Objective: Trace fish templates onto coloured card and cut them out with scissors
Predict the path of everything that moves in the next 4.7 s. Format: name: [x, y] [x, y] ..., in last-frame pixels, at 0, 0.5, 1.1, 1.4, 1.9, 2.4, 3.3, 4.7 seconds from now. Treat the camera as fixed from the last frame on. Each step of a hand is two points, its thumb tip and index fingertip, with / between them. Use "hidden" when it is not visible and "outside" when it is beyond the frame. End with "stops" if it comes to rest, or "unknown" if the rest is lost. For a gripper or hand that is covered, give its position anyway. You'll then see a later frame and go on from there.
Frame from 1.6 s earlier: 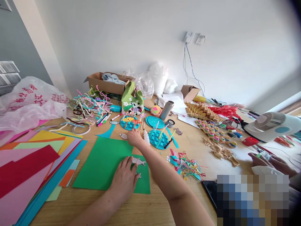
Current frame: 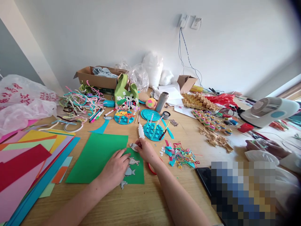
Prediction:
small white paper fish template: [134, 147] [134, 147] [134, 145] [132, 153] stops
striped paper fish template: [133, 161] [131, 183] [125, 197] stops
round-bodied paper fish template: [129, 171] [123, 195] [114, 211] [114, 206] stops
slim outlined paper fish template: [123, 183] [119, 205] [113, 204] [110, 203] [106, 203] hidden hidden hidden
left hand: [128, 163]/[132, 161] [121, 200]/[130, 184] [110, 215]/[123, 194] [122, 182]/[126, 167] [132, 164]/[132, 156] [133, 165]/[134, 156] stops
right hand: [137, 148]/[135, 145] [136, 148]/[135, 146] [136, 147]/[134, 147] [133, 152]/[132, 151] [135, 157]/[136, 151] [138, 152]/[135, 150] [144, 154]/[137, 154] [145, 155]/[138, 157]

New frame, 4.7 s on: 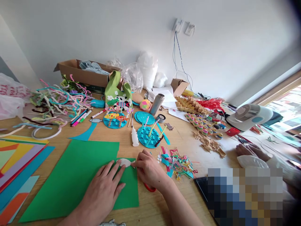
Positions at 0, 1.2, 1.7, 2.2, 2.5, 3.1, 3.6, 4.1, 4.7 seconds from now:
slim pen with dark tip: [130, 119] hidden [129, 118] [151, 115] [140, 139] [144, 145] [138, 150] [134, 151] [132, 153]

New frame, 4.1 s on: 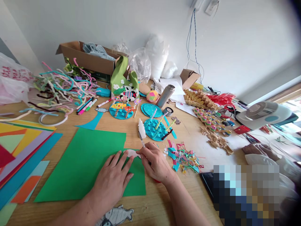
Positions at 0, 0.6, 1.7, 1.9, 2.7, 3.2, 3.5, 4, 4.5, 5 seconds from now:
slim pen with dark tip: [143, 144] [141, 145] [157, 138] [156, 138] [153, 139] [154, 141] [148, 145] [149, 145] [151, 142] [147, 144]
right hand: [142, 156]/[138, 158] [143, 158]/[140, 163] [154, 150]/[146, 147] [154, 150]/[146, 147] [151, 150]/[144, 150] [155, 151]/[152, 134] [148, 147]/[146, 144] [152, 143]/[150, 143] [153, 140]/[150, 141] [149, 142]/[145, 142]

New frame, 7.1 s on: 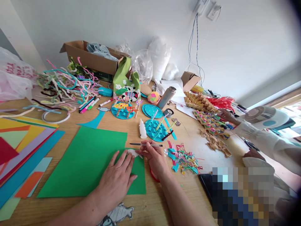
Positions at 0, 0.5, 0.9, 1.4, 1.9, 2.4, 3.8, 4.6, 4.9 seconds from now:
slim pen with dark tip: [146, 145] [141, 142] [136, 140] [136, 140] [135, 140] [136, 141] [138, 142] [140, 142] [142, 143]
right hand: [148, 142]/[143, 143] [137, 140]/[138, 142] [132, 138]/[133, 144] [132, 139]/[133, 145] [131, 140]/[132, 145] [133, 139]/[133, 144] [136, 140]/[136, 144] [140, 140]/[140, 144] [141, 141]/[141, 144]

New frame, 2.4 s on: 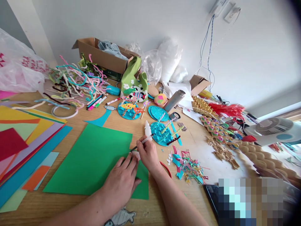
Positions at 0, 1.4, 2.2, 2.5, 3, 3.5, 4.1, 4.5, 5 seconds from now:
slim pen with dark tip: [142, 143] [143, 145] [146, 145] [148, 146] [148, 144] [151, 147] [154, 147] [156, 147] [156, 146]
left hand: [141, 178]/[139, 160] [139, 174]/[140, 159] [140, 174]/[141, 159] [140, 174]/[141, 159] [142, 172]/[141, 160] [143, 169]/[143, 159] stops
right hand: [138, 141]/[139, 146] [142, 143]/[141, 147] [145, 143]/[145, 147] [147, 144]/[147, 147] [146, 143]/[146, 146] [148, 145]/[148, 148] [151, 148]/[151, 151] [152, 148]/[152, 151] [151, 150]/[151, 152]

